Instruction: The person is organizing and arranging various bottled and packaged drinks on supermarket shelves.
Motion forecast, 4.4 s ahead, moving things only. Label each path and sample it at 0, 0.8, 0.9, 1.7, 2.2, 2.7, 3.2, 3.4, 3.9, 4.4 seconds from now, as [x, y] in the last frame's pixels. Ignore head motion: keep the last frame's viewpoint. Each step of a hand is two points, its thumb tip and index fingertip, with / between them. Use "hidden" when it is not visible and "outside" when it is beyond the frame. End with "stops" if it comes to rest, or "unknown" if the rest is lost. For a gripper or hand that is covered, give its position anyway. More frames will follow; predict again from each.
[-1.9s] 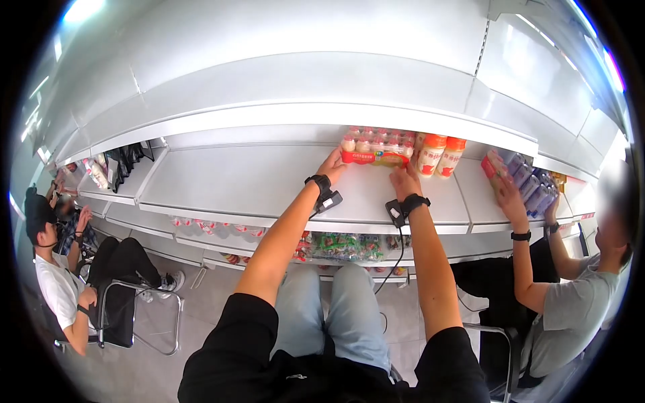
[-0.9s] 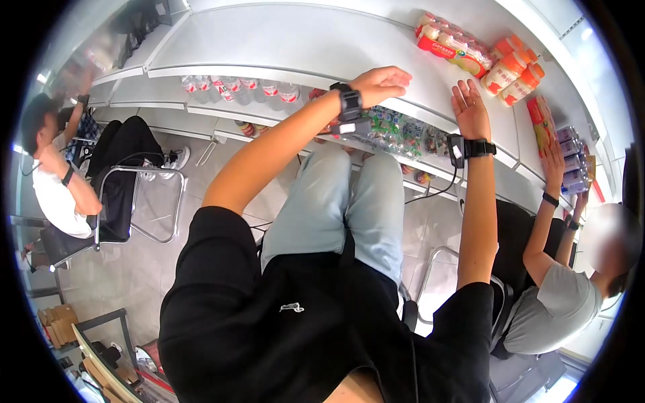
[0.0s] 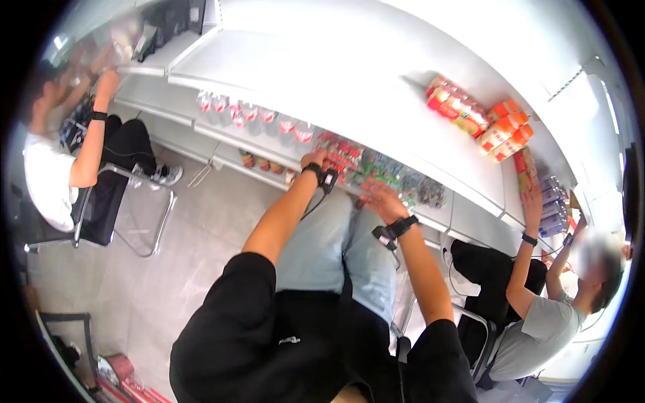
red bag of hawthorn candy: [338, 157] [341, 171] [341, 180] [382, 230] [371, 236] [346, 163] [345, 159] [345, 158] [345, 165] [345, 165]
left hand: [326, 150]/[323, 154] [323, 174]/[322, 166] [321, 184]/[322, 173] [353, 251]/[361, 220] [354, 236]/[353, 220] [341, 149]/[340, 144] [341, 160]/[335, 136] [340, 161]/[339, 142] [365, 188]/[373, 180] [370, 216]/[376, 210]
right hand: [373, 187]/[368, 180] [375, 185]/[363, 189] [375, 184]/[356, 189] [408, 240]/[408, 217] [403, 244]/[399, 231] [394, 243]/[388, 232] [390, 246]/[384, 237] [383, 241]/[378, 232] [420, 243]/[421, 240] [420, 228]/[429, 226]

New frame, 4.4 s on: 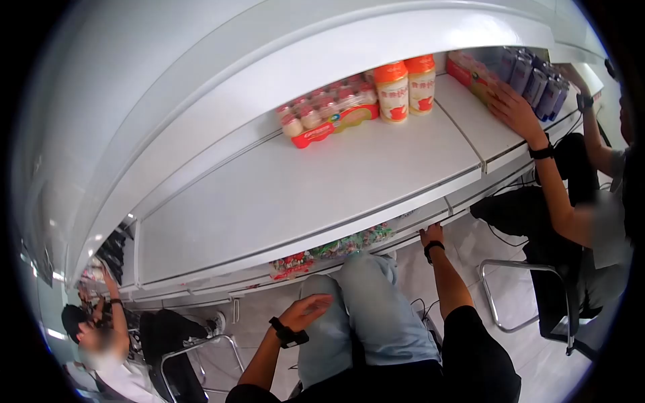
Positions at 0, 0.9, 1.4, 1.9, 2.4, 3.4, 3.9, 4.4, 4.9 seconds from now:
cola bottle with red cap and yellow-red label: hidden [438, 245] [387, 332] [214, 251] [236, 175] [253, 128] stops
left hand: [324, 310]/[330, 297] [425, 280]/[428, 251] [399, 331]/[401, 294] [241, 254]/[227, 221] [259, 203]/[243, 180] [270, 140]/[260, 134] [285, 176]/[269, 158] [383, 306]/[389, 292] [384, 282]/[388, 268]
right hand: [422, 231]/[430, 219] [433, 252]/[435, 243] [392, 337]/[394, 312] [267, 268]/[256, 229] [270, 206]/[271, 170] [263, 159]/[273, 147] [311, 187]/[306, 175] [423, 257]/[422, 248] [398, 231]/[403, 224]

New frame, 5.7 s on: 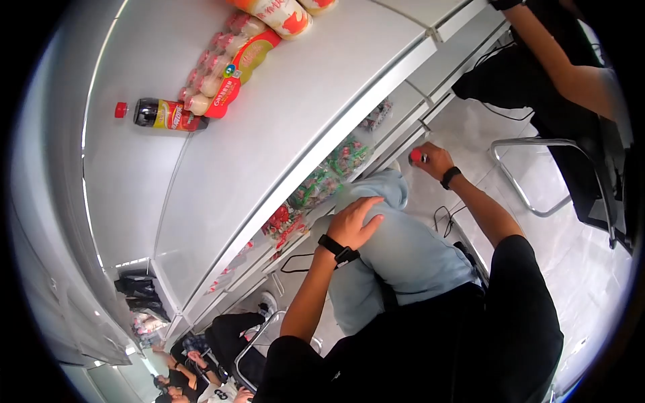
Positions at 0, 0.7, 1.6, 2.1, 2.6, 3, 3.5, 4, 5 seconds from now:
cola bottle with red cap and yellow-red label: [419, 157] [325, 279] [168, 177] [179, 156] [181, 149] [168, 142] stops
left hand: [381, 217]/[380, 198] [361, 275]/[312, 239] [194, 197]/[180, 184] [180, 161]/[175, 161] [185, 156]/[179, 154] [201, 185]/[199, 178] [275, 254]/[283, 242] [399, 171]/[403, 169] [376, 181]/[381, 177]
right hand: [416, 163]/[417, 153] [309, 291]/[304, 253] [203, 202]/[190, 170] [191, 164]/[186, 146] [193, 165]/[189, 150] [210, 185]/[203, 180] [365, 216]/[359, 213] [404, 171]/[398, 161] [369, 157]/[372, 149]

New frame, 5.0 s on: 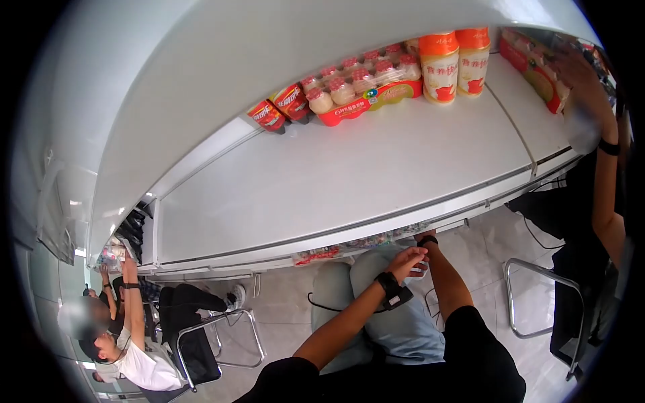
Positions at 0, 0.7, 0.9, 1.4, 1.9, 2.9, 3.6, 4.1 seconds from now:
cola bottle with red cap and yellow-red label: hidden [442, 319] [398, 358] [200, 235] [213, 188] [210, 179] [232, 147] [242, 140]
left hand: [422, 254]/[426, 252] [441, 320]/[456, 280] [417, 348]/[428, 298] [220, 238]/[205, 208] [231, 207]/[222, 178] [236, 201]/[222, 170] [250, 171]/[243, 157] [251, 150]/[244, 147]
right hand: [411, 225]/[417, 218] [445, 313]/[455, 297] [403, 344]/[417, 323] [259, 263]/[249, 221] [250, 213]/[248, 184] [249, 210]/[240, 172] [256, 191]/[258, 168] [250, 170]/[259, 148]

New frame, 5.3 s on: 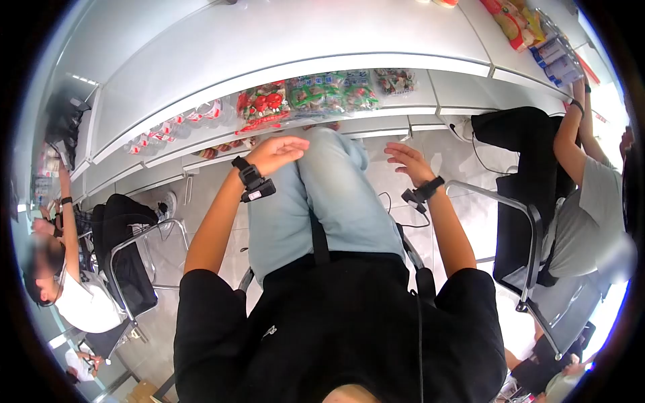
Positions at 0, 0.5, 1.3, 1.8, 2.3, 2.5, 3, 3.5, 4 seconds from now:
cola bottle with red cap and yellow-red label: hidden hidden [386, 127] [267, 97] [133, 53] [139, 30] [165, 11] [190, 2] [192, 1]
left hand: [301, 155]/[308, 146] [316, 166]/[322, 147] [328, 158]/[334, 139] [349, 190]/[356, 131] [181, 76]/[169, 50] [174, 45]/[163, 30] [190, 25]/[182, 17] [199, 15]/[194, 14] [203, 12]/[195, 16]
right hand: [396, 154]/[389, 146] [335, 132]/[339, 117] [370, 141]/[373, 130] [387, 142]/[396, 107] [190, 23]/[198, 7] [180, 51]/[190, 29] [188, 39]/[200, 15] [197, 23]/[207, 13] [204, 18]/[211, 11]

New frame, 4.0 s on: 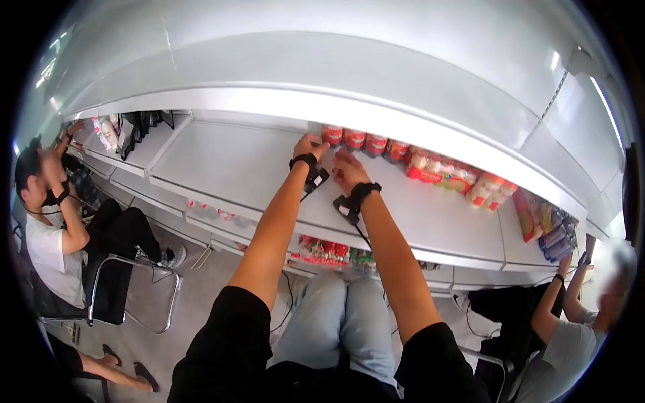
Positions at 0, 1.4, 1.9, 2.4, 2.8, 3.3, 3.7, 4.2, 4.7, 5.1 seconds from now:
cola bottle with red cap and yellow-red label: hidden hidden hidden [342, 294] [353, 310] [356, 295] [295, 168] [297, 138] [307, 131] [310, 129]
left hand: [328, 145]/[317, 141] [274, 308]/[280, 299] [269, 308]/[273, 303] [285, 322]/[289, 313] [329, 322]/[333, 290] [350, 324]/[347, 280] [302, 195]/[293, 166] [296, 164]/[292, 145] [302, 145]/[297, 136] [305, 140]/[299, 129]
right hand: [334, 159]/[337, 151] [338, 269]/[344, 265] [335, 277]/[340, 270] [335, 298]/[340, 290] [353, 314]/[356, 302] [378, 284]/[374, 254] [310, 217]/[315, 186] [300, 183]/[305, 164] [298, 160]/[308, 149] [305, 156]/[310, 147]

